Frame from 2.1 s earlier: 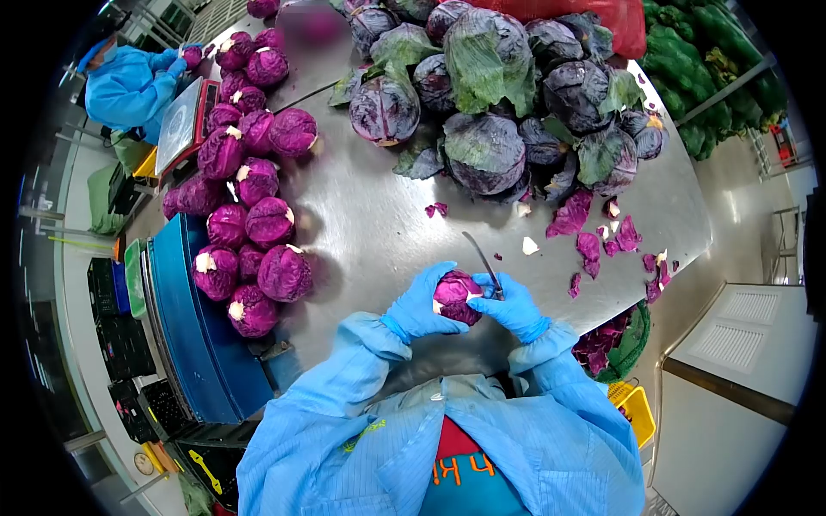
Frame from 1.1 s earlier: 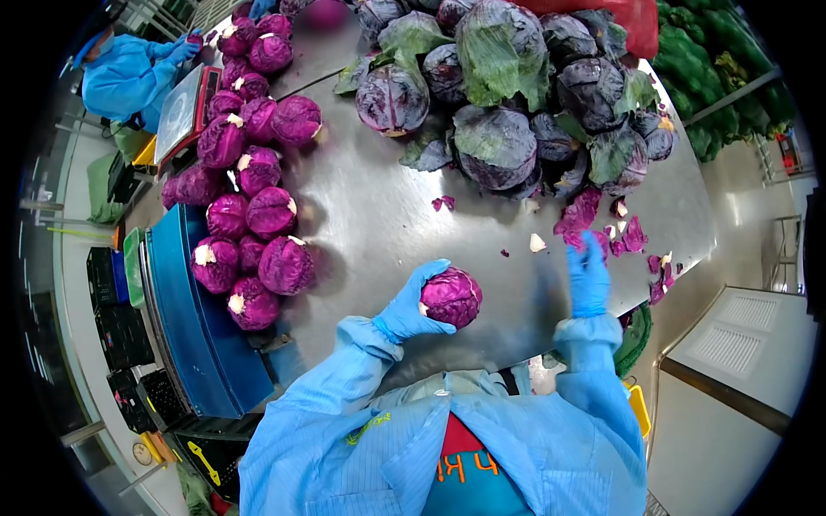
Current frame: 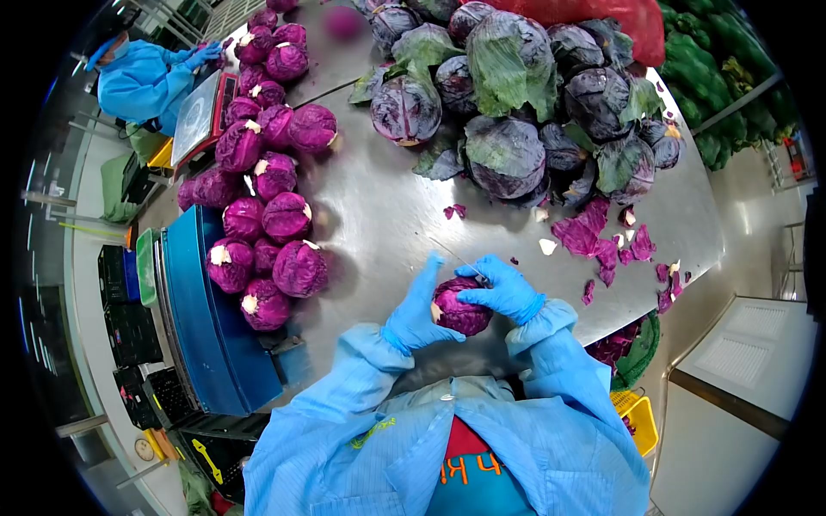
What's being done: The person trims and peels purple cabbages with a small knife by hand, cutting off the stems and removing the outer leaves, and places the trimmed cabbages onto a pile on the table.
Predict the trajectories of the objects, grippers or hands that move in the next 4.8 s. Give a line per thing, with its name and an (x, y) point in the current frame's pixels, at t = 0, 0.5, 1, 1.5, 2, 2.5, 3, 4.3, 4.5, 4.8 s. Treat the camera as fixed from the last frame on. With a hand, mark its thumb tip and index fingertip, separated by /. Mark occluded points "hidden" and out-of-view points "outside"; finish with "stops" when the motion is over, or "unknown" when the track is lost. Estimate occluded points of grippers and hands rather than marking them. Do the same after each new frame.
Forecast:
trimmed purple cabbage: (462, 307) (450, 314) (435, 309) (457, 302) (474, 299) (477, 292) (477, 286) (468, 291) stops
small curved knife: (462, 262) (500, 270) (631, 264) (531, 270) (501, 272) (495, 276) (487, 298) (473, 294) (473, 284) (469, 281)
left hand: (460, 334)/(430, 256) (452, 322)/(446, 289) (405, 321)/(430, 290) (466, 331)/(435, 267) (477, 326)/(460, 257) (488, 316)/(458, 255) (492, 310)/(464, 264) (482, 317)/(452, 261) stops
right hand: (462, 298)/(458, 269) (489, 278)/(481, 296) (623, 262)/(611, 262) (512, 289)/(522, 267) (489, 294)/(488, 291) (502, 299)/(514, 298) (496, 313)/(506, 319) (486, 303)/(493, 315) (484, 293)/(493, 314) (478, 297)/(490, 305)

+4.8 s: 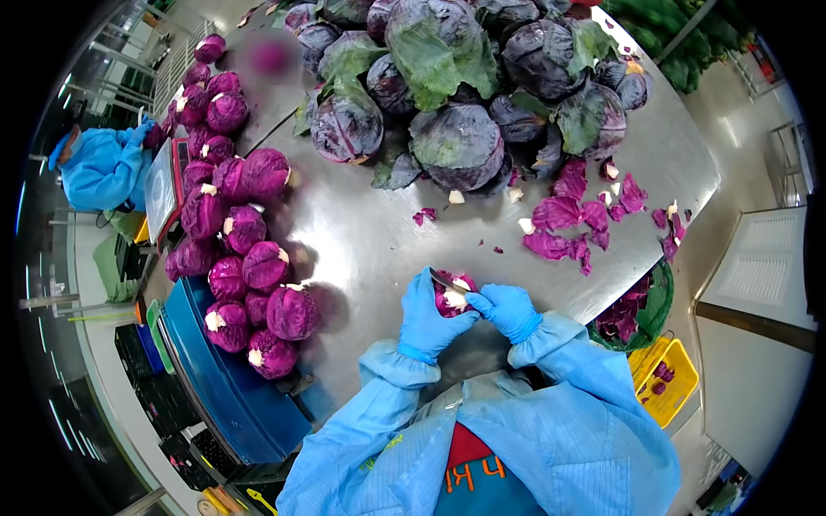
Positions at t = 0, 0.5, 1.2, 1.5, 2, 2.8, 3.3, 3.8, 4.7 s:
trimmed purple cabbage: (452, 294) (459, 300) (457, 313) (453, 315) (449, 317) (450, 297) (448, 297) (442, 317) (423, 326)
small curved knife: (454, 285) (445, 270) (463, 248) (483, 247) (599, 207) (462, 303) (475, 280) (533, 244) (555, 227)
left hand: (474, 316)/(433, 271) (482, 320)/(440, 268) (471, 338)/(436, 276) (467, 342)/(438, 277) (464, 346)/(430, 287) (463, 321)/(428, 266) (462, 322)/(427, 263) (451, 350)/(426, 286) (433, 357)/(401, 302)
right hand: (465, 300)/(482, 303) (465, 292)/(469, 279) (461, 274)/(465, 269) (473, 264)/(480, 268) (573, 207)/(570, 212) (470, 306)/(461, 289) (472, 300)/(464, 276) (531, 260)/(540, 236) (551, 242)/(562, 222)

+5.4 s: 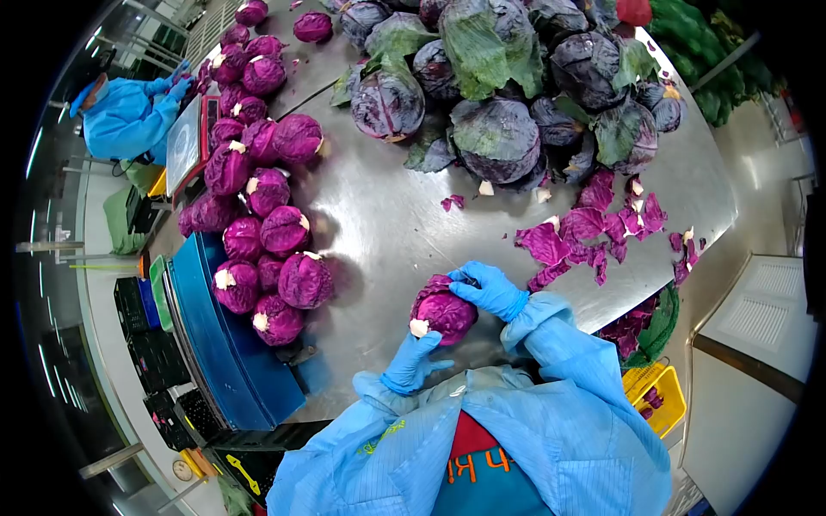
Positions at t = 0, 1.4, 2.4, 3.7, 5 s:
trimmed purple cabbage: (444, 312) (392, 326) (375, 350) (359, 377) (287, 186)
small curved knife: (454, 275) (617, 211) (439, 326) (401, 310) (451, 245)
left hand: (439, 333)/(434, 314) (368, 350)/(411, 279) (424, 333)/(364, 301) (418, 370)/(354, 310) (306, 175)/(301, 149)
right hand: (450, 292)/(450, 279) (606, 220)/(617, 210) (427, 343)/(416, 325) (384, 316)/(395, 308) (437, 274)/(435, 263)

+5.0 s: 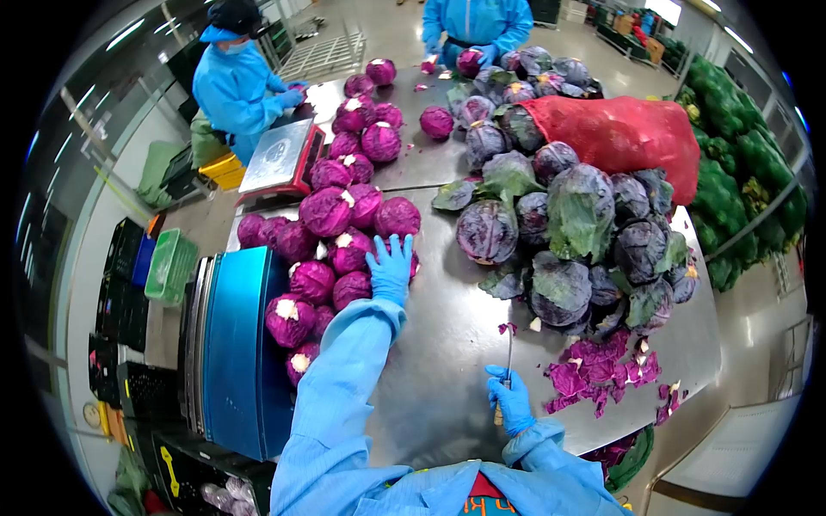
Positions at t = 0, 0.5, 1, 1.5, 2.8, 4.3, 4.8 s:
small curved knife: (508, 361) (525, 351) (537, 327) (488, 221) (492, 289) (554, 275) (689, 388)
purple cabbage with dark outer leaves: (487, 232) (487, 232) (488, 237) (472, 366) (461, 384) stops
loose green cabbage leaf: (454, 195) (454, 195) (454, 195) (454, 195) (479, 312) hidden (562, 375)
left hand: (401, 259)/(407, 235) (425, 266)/(404, 229) (495, 227)/(488, 208) (484, 378)/(460, 341) (465, 313)/(437, 279) (528, 365)/(534, 353) (525, 382)/(554, 337)
right hand: (491, 381)/(489, 372) (511, 369)/(511, 354) (519, 345)/(518, 333) (500, 245)/(494, 224) (505, 307)/(499, 293) (543, 301)/(540, 279) (672, 395)/(688, 389)

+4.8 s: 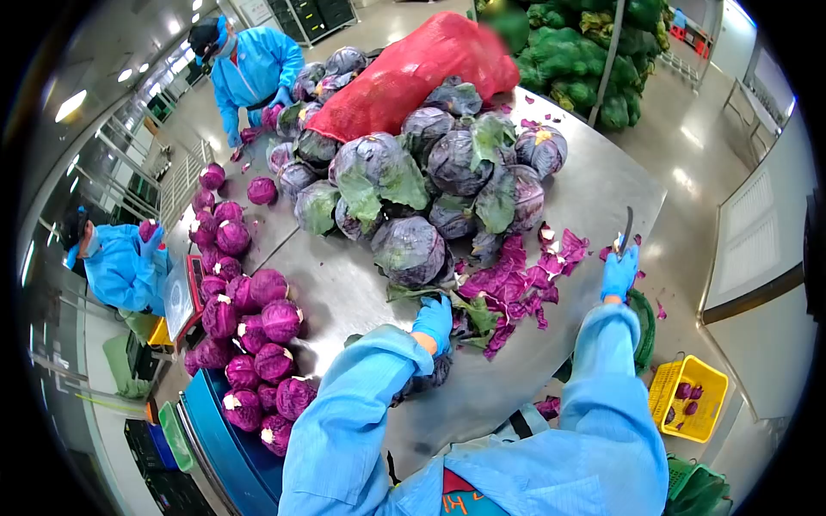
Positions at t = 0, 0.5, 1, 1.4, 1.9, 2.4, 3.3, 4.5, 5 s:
small curved knife: (626, 235) (546, 239) (643, 293) (647, 281) (548, 333) (450, 333) (636, 315) (491, 328) (478, 316)
purple cabbage with dark outer leaves: (426, 369) (426, 369) (426, 369) (426, 369) (384, 368) (411, 358) (458, 344) (461, 405) (499, 352)
bunch of purple leaf scraps: (514, 286) (533, 267) (629, 318) (609, 347) (609, 347) (609, 347) (609, 347) hidden hidden
loose green cabbage leaf: (475, 316) (525, 281) (620, 311) hidden hidden hidden hidden hidden hidden
bunch of dark outer leaves: hidden hidden (430, 353) (430, 353) (430, 353) (432, 351) (617, 328) (612, 345) hidden
left hand: (445, 345)/(439, 291) (515, 295)/(499, 263) (619, 333)/(618, 329) (596, 321)/(584, 296) (361, 362)/(337, 357) (383, 373)/(367, 361) (447, 329)/(432, 321) (449, 423)/(423, 411) (508, 389)/(476, 343)
right hand: (613, 255)/(626, 237) (546, 251)/(542, 238) (642, 308)/(637, 299) (629, 297)/(625, 287) (544, 306)/(538, 297) (434, 347)/(440, 351) (630, 330)/(646, 313) (495, 349)/(497, 338) (487, 354)/(490, 320)

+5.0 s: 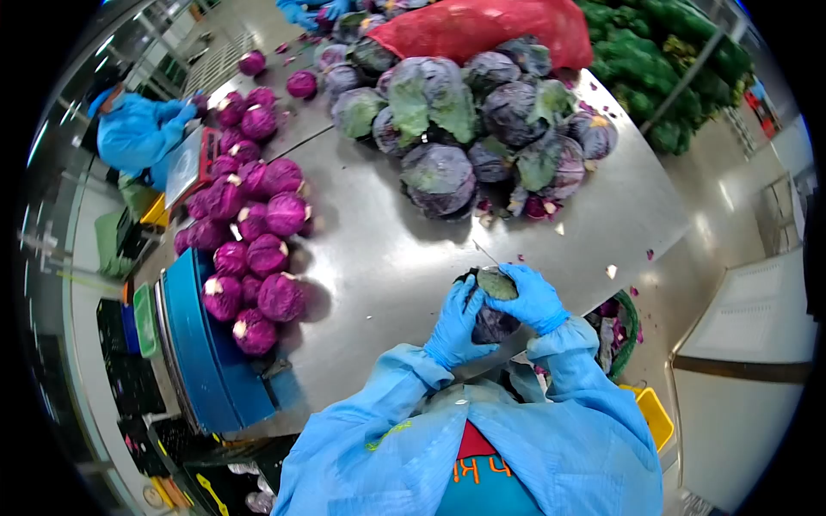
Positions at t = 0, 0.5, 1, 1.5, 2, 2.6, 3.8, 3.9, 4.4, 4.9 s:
small curved knife: (492, 261) (560, 277) (507, 278) (512, 265) (516, 255) hidden hidden hidden (512, 295) (480, 333)
purple cabbage with dark outer leaves: (488, 307) (490, 308) (482, 313) (501, 302) (484, 320) (479, 310) (459, 314) (450, 314) (456, 318) (459, 307)
left hand: (495, 342)/(482, 285) (480, 308)/(469, 298) (481, 304)/(461, 291) (522, 332)/(505, 275) (500, 355)/(494, 305) (496, 318)/(473, 280) (480, 333)/(440, 280) (470, 331)/(426, 279) (473, 345)/(439, 286) (478, 333)/(441, 271)
right hand: (489, 300)/(501, 268) (539, 294)/(545, 287) (498, 299)/(508, 283) (505, 281)/(509, 273) (507, 286)/(518, 280) (604, 352)/(629, 351) (581, 343)/(579, 344) (592, 349)/(592, 348) (517, 325)/(519, 313) (485, 341)/(488, 333)

